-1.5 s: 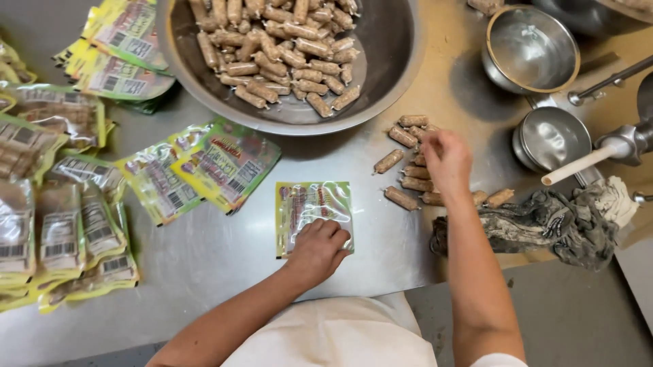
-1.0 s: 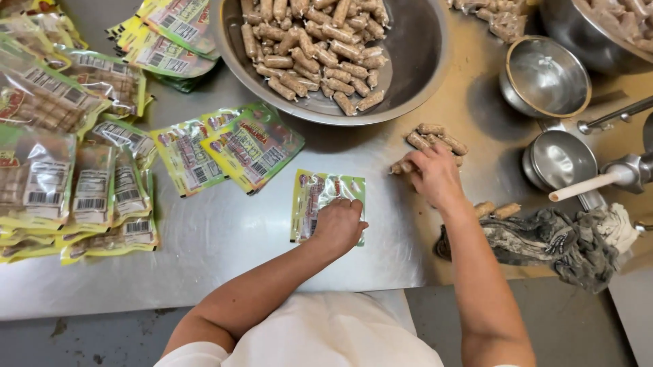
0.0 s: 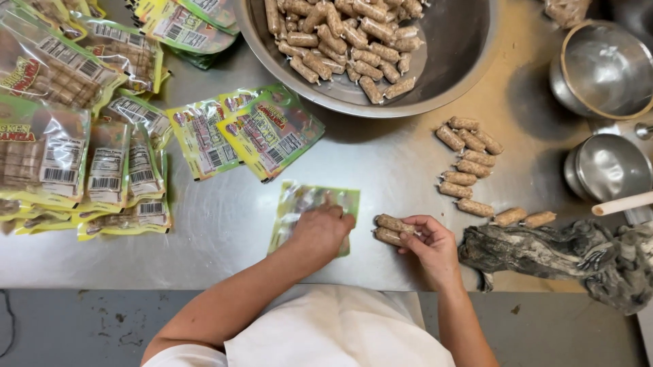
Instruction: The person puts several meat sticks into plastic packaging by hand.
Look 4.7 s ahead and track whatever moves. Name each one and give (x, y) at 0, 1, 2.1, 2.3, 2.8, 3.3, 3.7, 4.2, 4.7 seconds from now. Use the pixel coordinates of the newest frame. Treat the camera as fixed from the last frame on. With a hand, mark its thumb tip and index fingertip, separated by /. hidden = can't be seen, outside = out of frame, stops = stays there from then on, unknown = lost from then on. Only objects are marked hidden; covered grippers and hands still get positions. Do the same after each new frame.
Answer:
green and yellow plastic pouch: (313, 219) (310, 234) (309, 232) (310, 232) (312, 233) (312, 231) (311, 230) (326, 233) (318, 243)
small bunch of meat sticks: (394, 230) (379, 242) (378, 241) (377, 240) (376, 242) (375, 242) (374, 235) (339, 252) (317, 247)
left hand: (348, 235)/(343, 228) (342, 238)/(334, 231) (346, 244)/(335, 234) (345, 239)/(336, 239) (352, 247)/(336, 242) (350, 245)/(336, 231) (344, 233)/(336, 231) (350, 226)/(345, 217) (324, 203)/(318, 204)
right hand: (403, 234)/(407, 219) (389, 247)/(392, 232) (389, 245)/(391, 231) (387, 244)/(389, 230) (386, 247)/(389, 233) (385, 249)/(388, 234) (383, 245)/(388, 231) (342, 259)/(332, 247) (331, 260)/(331, 254)

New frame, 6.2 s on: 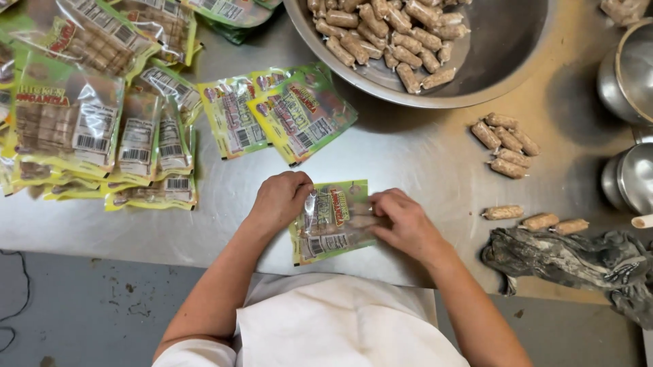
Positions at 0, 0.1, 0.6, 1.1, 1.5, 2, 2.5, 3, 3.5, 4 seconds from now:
green and yellow plastic pouch: (332, 221) (333, 221) (333, 223) (331, 222) (329, 225) (327, 222) (322, 226) (253, 202) (243, 202) (243, 202)
green and yellow plastic pouch: (303, 114) (303, 114) (303, 114) (303, 114) (303, 114) (303, 114) (303, 114) (303, 114) (299, 102) (351, 195)
small bunch of meat sticks: (362, 214) (354, 212) (331, 213) hidden hidden hidden hidden hidden hidden hidden
single meat stick: (502, 213) (502, 213) (502, 213) (502, 213) (431, 212) (334, 197) (319, 204) hidden hidden hidden
small bunch of meat sticks: (510, 163) (510, 163) (510, 163) (510, 163) (510, 163) (510, 163) (510, 163) (510, 163) (498, 168) (441, 221)
left hand: (310, 188)/(310, 188) (312, 189)/(310, 188) (321, 191)/(317, 190) (316, 193)/(312, 192) (307, 212)/(297, 209) (298, 195)/(297, 195) (303, 190)/(300, 192) (245, 166)/(245, 161) (307, 143)/(304, 139) (367, 237)/(351, 217)
right hand: (373, 225)/(385, 216) (365, 217)/(383, 213) (359, 213)/(365, 188) (407, 196)/(406, 177) (442, 220)/(438, 205) (357, 178)/(349, 176) (333, 211)/(337, 172) (351, 215)/(346, 188) (490, 179)/(498, 161) (442, 224)/(440, 189)

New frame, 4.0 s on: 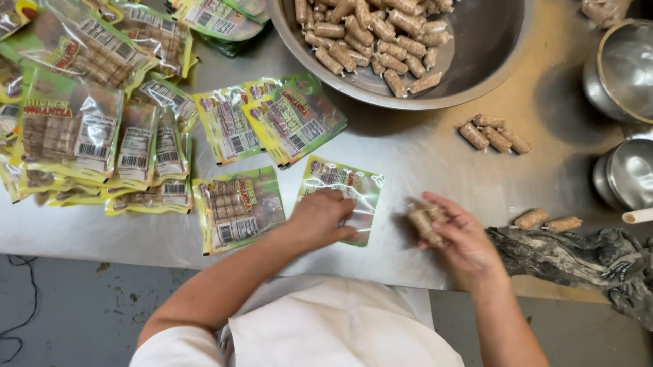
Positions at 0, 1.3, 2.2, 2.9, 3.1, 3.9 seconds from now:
green and yellow plastic pouch: (340, 199) (342, 219) (332, 222) (329, 226) stops
small bunch of meat sticks: (428, 221) (333, 216) hidden hidden hidden hidden
small bunch of meat sticks: (485, 138) (485, 138) (410, 207) (325, 215) hidden hidden
single meat stick: (515, 141) (515, 141) (515, 141) (515, 141) (515, 141) (348, 201)
left hand: (358, 240)/(342, 220) (343, 181)/(341, 183) (315, 189)/(312, 192) (324, 196)/(320, 197) (321, 197)/(321, 198) (305, 193)/(307, 196)
right hand: (431, 225)/(428, 191) (347, 228)/(345, 218) (407, 216)/(410, 203) (380, 204)/(372, 190) (400, 174)/(391, 168) (353, 209)/(359, 196)

